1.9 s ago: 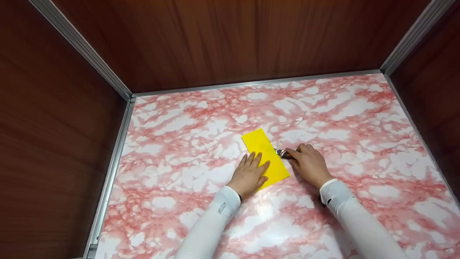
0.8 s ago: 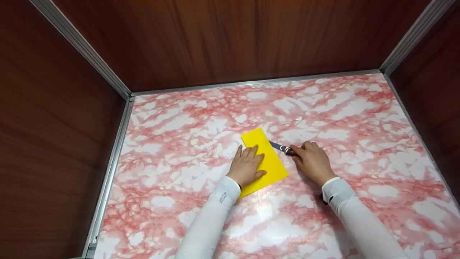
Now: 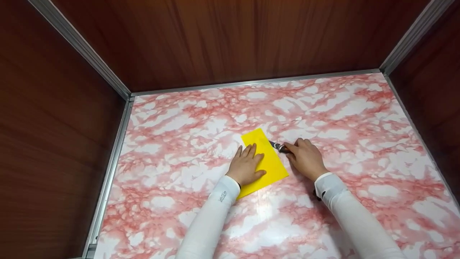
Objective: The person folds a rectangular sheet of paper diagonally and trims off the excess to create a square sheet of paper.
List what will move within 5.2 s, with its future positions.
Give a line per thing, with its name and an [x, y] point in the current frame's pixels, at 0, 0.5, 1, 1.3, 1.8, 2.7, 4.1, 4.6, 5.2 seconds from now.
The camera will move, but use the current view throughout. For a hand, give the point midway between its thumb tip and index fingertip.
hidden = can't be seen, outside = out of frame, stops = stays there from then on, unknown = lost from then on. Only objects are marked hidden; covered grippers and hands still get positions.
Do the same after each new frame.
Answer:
black and orange utility knife: [287, 150] [289, 147] [286, 147] [282, 144] [281, 144] [291, 138] [337, 138] stops
right hand: [289, 147] [292, 145] [288, 144] [284, 142] [283, 140] [294, 135] [339, 135] [326, 134] [269, 162]

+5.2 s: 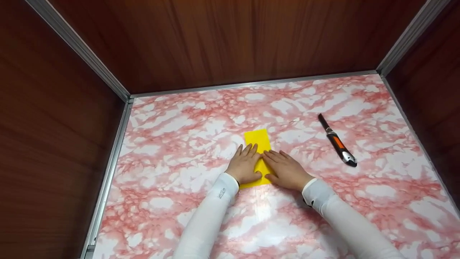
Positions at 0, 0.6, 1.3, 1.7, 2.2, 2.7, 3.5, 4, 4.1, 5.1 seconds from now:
yellow paper sheet with diagonal crease: [256, 168] [260, 165] [260, 165] [260, 165] [260, 165] [260, 165] [260, 162] [259, 158] [260, 157] [271, 153]
narrow yellow paper strip: [259, 156] [260, 156] [273, 156] [290, 155] [299, 152] stops
left hand: [264, 161] [255, 169] [255, 169] [255, 169] [255, 167] [258, 171] [259, 168] [258, 163] [257, 160] [253, 156]
right hand: [267, 163] [268, 164] [280, 163] [297, 162] [306, 159] [291, 162] [275, 160] [275, 156] [276, 155] [288, 151]

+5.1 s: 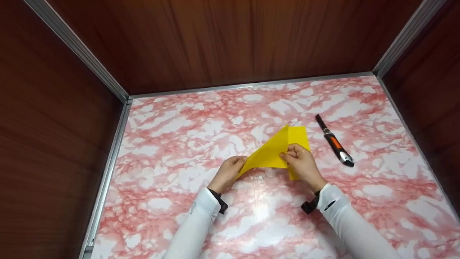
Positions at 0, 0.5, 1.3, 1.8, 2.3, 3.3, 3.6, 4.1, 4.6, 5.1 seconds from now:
yellow paper sheet with diagonal crease: [269, 153] [265, 148] [254, 148] [252, 155] stops
left hand: [251, 156] [243, 150] [233, 149] [231, 152] [231, 153] [232, 153] [232, 153] [234, 148] [254, 167] [254, 168]
right hand: [286, 151] [289, 151] [287, 149] [281, 155] [280, 155] [279, 158] [274, 154] stops

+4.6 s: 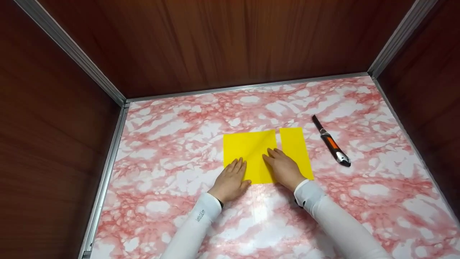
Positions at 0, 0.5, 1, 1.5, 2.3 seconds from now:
right hand: [270, 158] [270, 158] [256, 163] [253, 163] [266, 144]

